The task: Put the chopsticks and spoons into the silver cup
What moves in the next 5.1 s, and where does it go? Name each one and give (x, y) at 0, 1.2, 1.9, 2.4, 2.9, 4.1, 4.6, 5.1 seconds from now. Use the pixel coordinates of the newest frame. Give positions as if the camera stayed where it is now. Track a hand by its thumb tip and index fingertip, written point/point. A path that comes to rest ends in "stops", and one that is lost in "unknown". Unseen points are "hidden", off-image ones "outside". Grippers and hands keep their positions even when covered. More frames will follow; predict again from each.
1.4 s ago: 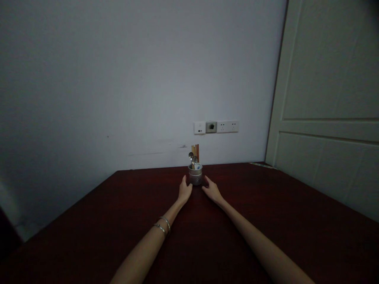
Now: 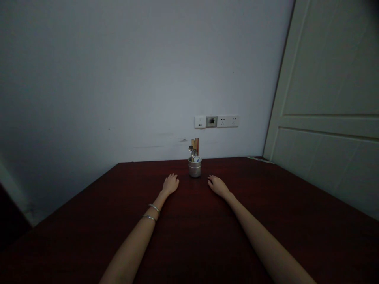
silver cup: (195, 169) (195, 168) (188, 167) (134, 169) (110, 181) stops
left hand: (178, 179)/(178, 176) (200, 166)/(192, 159) (192, 164)/(185, 158) (139, 165)/(131, 160) (116, 176)/(105, 173) (117, 181)/(106, 175) (114, 187)/(96, 177) (84, 180)/(86, 173)

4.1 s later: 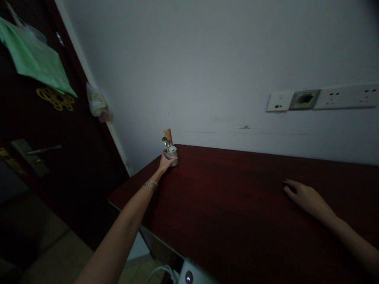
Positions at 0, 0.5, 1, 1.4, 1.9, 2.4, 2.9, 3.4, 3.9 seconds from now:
white ceramic spoon: (172, 149) (172, 149) (172, 149) (172, 149) (172, 149) (172, 149) (172, 148) (173, 133) (178, 131)
left hand: (176, 158)/(168, 151) (173, 162)/(162, 152) (154, 152)/(155, 147) (154, 146)/(154, 143) (161, 141)/(161, 141) (162, 143)/(163, 144) (163, 144)/(164, 145) (158, 141)/(159, 142) (175, 130)/(176, 131)

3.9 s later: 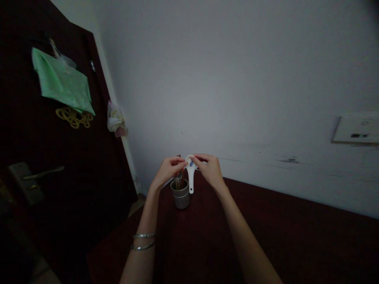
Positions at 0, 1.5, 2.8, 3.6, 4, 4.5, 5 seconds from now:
white ceramic spoon: (191, 171) (204, 184) stops
large metal spoon: hidden (177, 175) (177, 177) (177, 169) (178, 164) (186, 169) (195, 225)
left hand: (187, 164)/(188, 165) (179, 169)/(181, 168) (180, 170)/(181, 173) (177, 160)/(178, 160) (172, 151)/(173, 151) (166, 149)/(168, 149) (167, 170)/(167, 166)
right hand: (193, 157)/(190, 156) (206, 186)/(206, 188) (211, 185)/(211, 190) (214, 170)/(213, 169) (185, 173)/(182, 168) (188, 172)/(186, 169) (200, 228)/(196, 227)

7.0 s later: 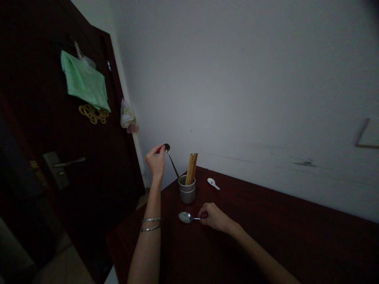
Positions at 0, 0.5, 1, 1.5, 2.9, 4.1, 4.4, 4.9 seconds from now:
long thin metal spoon: (174, 165) (160, 187) (171, 195) stops
light wooden chopstick: hidden hidden hidden hidden hidden (173, 154) (174, 200) (174, 222)
light wooden chopstick: hidden hidden hidden hidden hidden (176, 156) (178, 199) (175, 230)
left hand: (163, 148)/(163, 145) (168, 167)/(168, 167) (179, 181)/(180, 181) (180, 184)/(181, 185) (191, 166)/(191, 166) (173, 139)/(174, 140) (176, 172)/(177, 173) (169, 198)/(170, 202)
right hand: (203, 222)/(199, 220) (203, 214)/(201, 211) (205, 212)/(202, 208) (205, 211)/(202, 208) (205, 212)/(202, 209) (205, 184)/(202, 184) (182, 207)/(181, 201) (180, 231)/(176, 230)

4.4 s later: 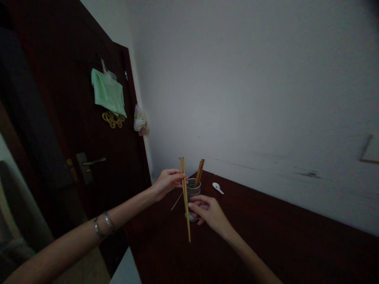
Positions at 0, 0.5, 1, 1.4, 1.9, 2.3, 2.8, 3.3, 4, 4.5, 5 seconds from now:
light wooden chopstick: hidden (176, 224) (149, 240) (151, 240) (154, 238) (164, 233) stops
light wooden chopstick: (187, 199) (184, 225) (207, 253) (201, 262) (195, 260) (194, 256) stops
light wooden chopstick: hidden hidden hidden hidden hidden hidden hidden hidden (191, 154) (230, 202) (223, 205)
light wooden chopstick: hidden hidden hidden hidden hidden hidden hidden hidden (192, 154) (234, 202) (247, 198)
left hand: (185, 176)/(186, 177) (178, 197)/(179, 201) (162, 210)/(155, 215) (166, 213)/(156, 218) (166, 212)/(157, 217) (171, 191)/(167, 194) (205, 174)/(196, 163) (200, 175)/(201, 174) (192, 146)/(191, 145) (231, 184)/(229, 183) (217, 192)/(215, 191)
right hand: (190, 205)/(189, 201) (187, 226)/(184, 225) (215, 259)/(208, 259) (210, 269)/(205, 269) (201, 267)/(197, 267) (209, 244)/(206, 243) (216, 233)/(213, 234) (217, 236)/(214, 235) (218, 225)/(213, 224) (230, 201)/(227, 203) (248, 203)/(246, 205)

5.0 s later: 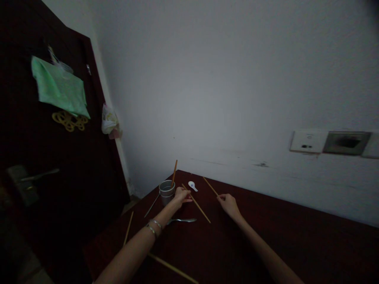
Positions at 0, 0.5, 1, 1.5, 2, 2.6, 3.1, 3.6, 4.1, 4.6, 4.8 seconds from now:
light wooden chopstick: (216, 193) (214, 195) (211, 197) (208, 196) stops
reddish-brown wooden chopstick: (175, 171) (175, 171) (175, 171) (175, 171) (175, 171) (173, 169) (174, 158) (189, 173) (182, 165) (186, 173) (185, 175)
reddish-brown wooden chopstick: (175, 171) (175, 171) (175, 171) (175, 171) (176, 171) (173, 169) (176, 158) (190, 173) (190, 196) (183, 199) (183, 200)
left hand: (192, 191)/(190, 191) (195, 196)/(185, 188) (192, 199)/(183, 188) (194, 183)/(193, 181) (178, 173)/(172, 166) (175, 170)/(176, 173) (176, 147)/(178, 148) (190, 166)/(191, 167) (183, 166)/(185, 165) (186, 176)/(187, 176) (185, 178)/(187, 177)
right hand: (219, 197)/(217, 200) (216, 196)/(215, 197) (210, 198)/(211, 197) (212, 197)/(212, 197) (214, 200)/(211, 200) (214, 202)/(211, 200) (200, 179)/(198, 178) (186, 175)/(186, 181) (188, 195)/(189, 201) (184, 204)/(183, 203) (185, 205)/(183, 203)

